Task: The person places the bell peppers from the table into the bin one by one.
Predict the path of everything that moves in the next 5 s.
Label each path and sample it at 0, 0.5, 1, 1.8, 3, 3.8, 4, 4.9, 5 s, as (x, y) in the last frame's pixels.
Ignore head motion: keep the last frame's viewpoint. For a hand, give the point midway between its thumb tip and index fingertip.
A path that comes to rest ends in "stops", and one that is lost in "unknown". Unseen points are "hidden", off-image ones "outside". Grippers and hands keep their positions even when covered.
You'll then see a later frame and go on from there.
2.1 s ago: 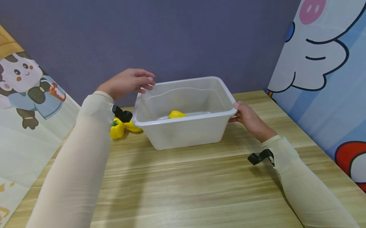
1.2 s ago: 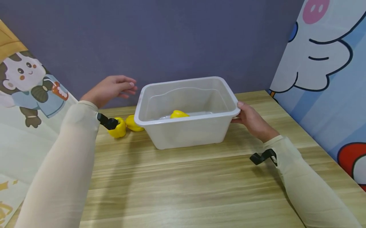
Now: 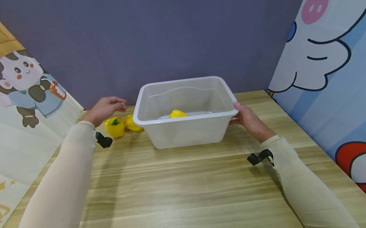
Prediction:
left hand: (126, 104) (117, 111) (112, 115) (111, 122) stops

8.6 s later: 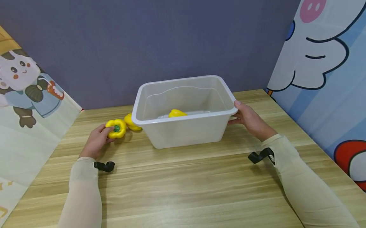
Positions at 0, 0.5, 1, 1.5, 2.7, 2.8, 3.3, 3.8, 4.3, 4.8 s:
yellow bell pepper: (116, 129) (115, 128) (115, 128) (116, 128) (112, 126) (112, 126) (110, 124) stops
left hand: (112, 125) (113, 125) (113, 125) (112, 124) (109, 124) (109, 124) (107, 121) (106, 119) stops

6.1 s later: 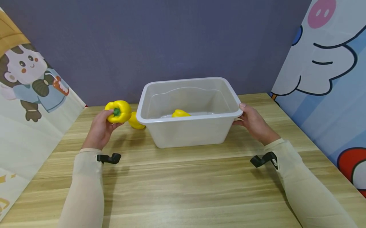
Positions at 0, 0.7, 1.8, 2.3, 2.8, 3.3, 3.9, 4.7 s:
yellow bell pepper: (118, 112) (122, 110) (126, 98) (131, 94) (139, 93) (146, 92) (154, 92) (161, 88)
left hand: (116, 107) (120, 105) (124, 93) (129, 87) (138, 84) (145, 83) (155, 82) (165, 81)

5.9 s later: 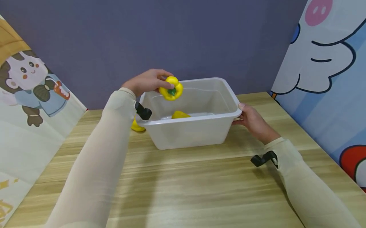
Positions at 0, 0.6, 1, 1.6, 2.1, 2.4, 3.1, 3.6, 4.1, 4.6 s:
yellow bell pepper: (171, 89) (179, 89) (184, 90) (188, 92) (196, 89) (200, 95) (209, 114) stops
left hand: (175, 81) (183, 83) (188, 84) (192, 85) (200, 81) (201, 74) (198, 72) (187, 67) (174, 63) (166, 60)

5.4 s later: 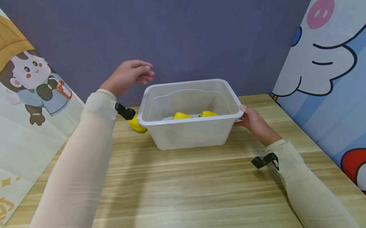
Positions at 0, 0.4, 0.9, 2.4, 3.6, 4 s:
left hand: (151, 67) (144, 75) (138, 93) (130, 108) (137, 116) (139, 118)

